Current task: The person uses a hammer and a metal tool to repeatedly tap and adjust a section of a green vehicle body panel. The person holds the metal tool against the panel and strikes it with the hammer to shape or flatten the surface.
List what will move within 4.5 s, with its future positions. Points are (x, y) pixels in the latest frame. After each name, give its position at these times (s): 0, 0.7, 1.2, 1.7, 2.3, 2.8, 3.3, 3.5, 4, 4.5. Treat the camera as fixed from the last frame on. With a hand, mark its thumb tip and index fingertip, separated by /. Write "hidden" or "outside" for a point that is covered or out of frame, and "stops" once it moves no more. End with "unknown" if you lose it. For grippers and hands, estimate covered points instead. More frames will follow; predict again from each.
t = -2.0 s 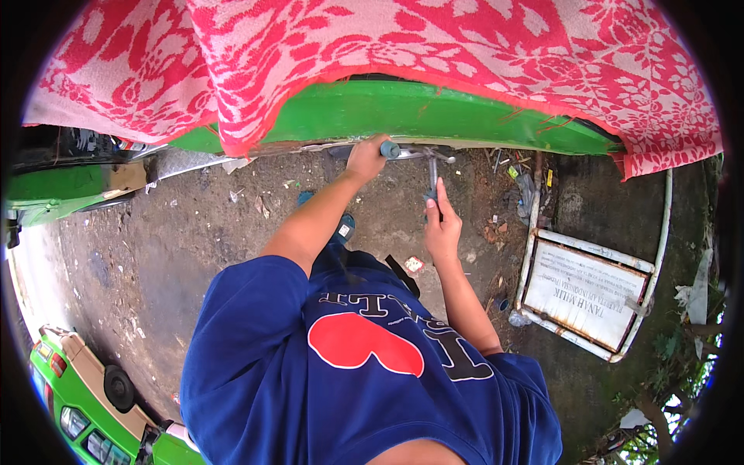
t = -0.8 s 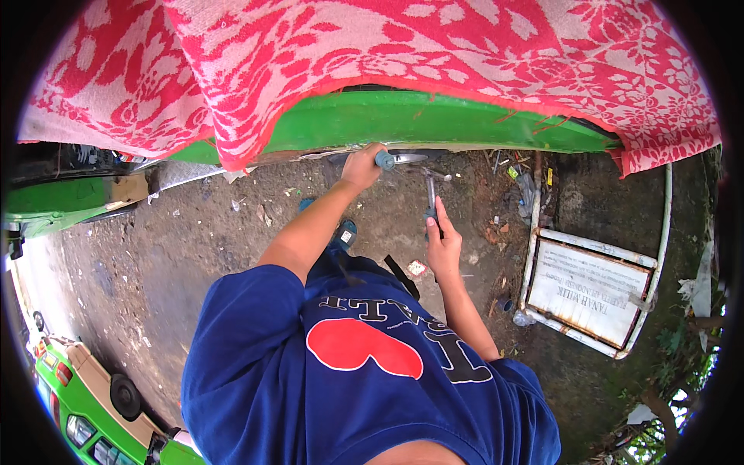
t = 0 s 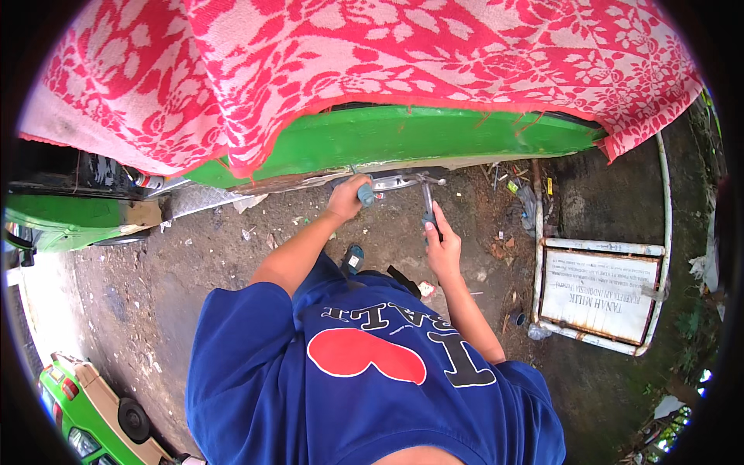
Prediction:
claw hammer with teal grip: (428, 210) (432, 220) (439, 231) (435, 214) (402, 198) (429, 215) (428, 216) (429, 217) (404, 210) (416, 199)
metal chisel tool with teal handle: (364, 193) (327, 209) (343, 198) (356, 180) (367, 175) (376, 197) (372, 190) (371, 190) (370, 182) (366, 175)
left hand: (363, 195)/(369, 183) (331, 213)/(337, 202) (344, 198)/(352, 191) (354, 184)/(358, 176) (363, 180)/(364, 169) (369, 197)/(376, 186) (367, 192)/(372, 182) (364, 192)/(371, 181) (366, 186)/(369, 175) (366, 177)/(368, 168)
right hand: (427, 226)/(433, 206) (431, 233)/(434, 215) (433, 244)/(441, 229) (432, 226)/(437, 212) (403, 212)/(406, 194) (427, 227)/(434, 209) (426, 228)/(433, 209) (427, 230)/(434, 211) (405, 224)/(409, 203) (410, 213)/(414, 193)

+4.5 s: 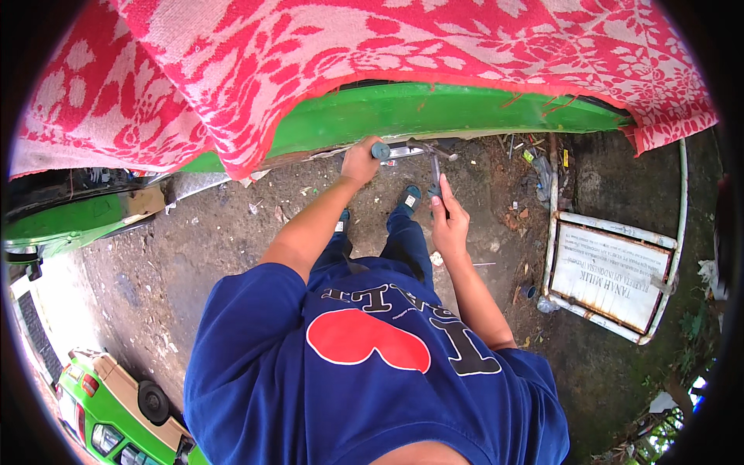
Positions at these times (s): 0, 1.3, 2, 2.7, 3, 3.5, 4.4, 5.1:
claw hammer with teal grip: (436, 183) (441, 199) (441, 197) (441, 201) (442, 196) (444, 196) (431, 182) (467, 170)
metal chisel tool with teal handle: (379, 151) (379, 168) (380, 166) (380, 171) (379, 167) (381, 165) (368, 162) (384, 168)
left hand: (379, 154)/(381, 144) (378, 170)/(385, 157) (378, 169)/(385, 156) (377, 173)/(385, 160) (378, 169)/(385, 157) (381, 167)/(386, 155) (368, 165)/(371, 153) (382, 169)/(387, 155)
right hand: (429, 198)/(434, 176) (437, 215)/(447, 194) (438, 214)/(447, 191) (438, 216)/(447, 192) (439, 212)/(448, 189) (440, 212)/(449, 190) (428, 199)/(433, 175) (471, 184)/(472, 160)

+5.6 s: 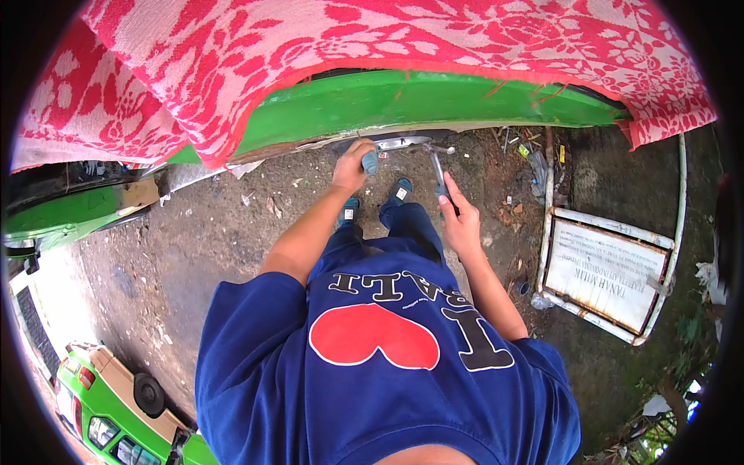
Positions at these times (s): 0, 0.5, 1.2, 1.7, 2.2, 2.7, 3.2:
claw hammer with teal grip: (439, 181) (434, 192) (435, 191) (398, 171) (410, 175) (425, 179) (425, 179)
metal chisel tool with teal handle: (369, 162) (367, 160) (367, 157) (365, 139) (362, 156) (369, 160) (371, 151)
left hand: (368, 162)/(374, 149) (365, 162)/(373, 149) (368, 157)/(373, 145) (368, 140)/(370, 130) (363, 158)/(367, 147) (369, 160)/(373, 148) (370, 153)/(376, 142)
right hand: (441, 199)/(446, 175) (432, 210)/(439, 186) (433, 208)/(441, 186) (404, 188)/(405, 162) (410, 188)/(414, 165) (424, 196)/(430, 173) (424, 197)/(431, 172)

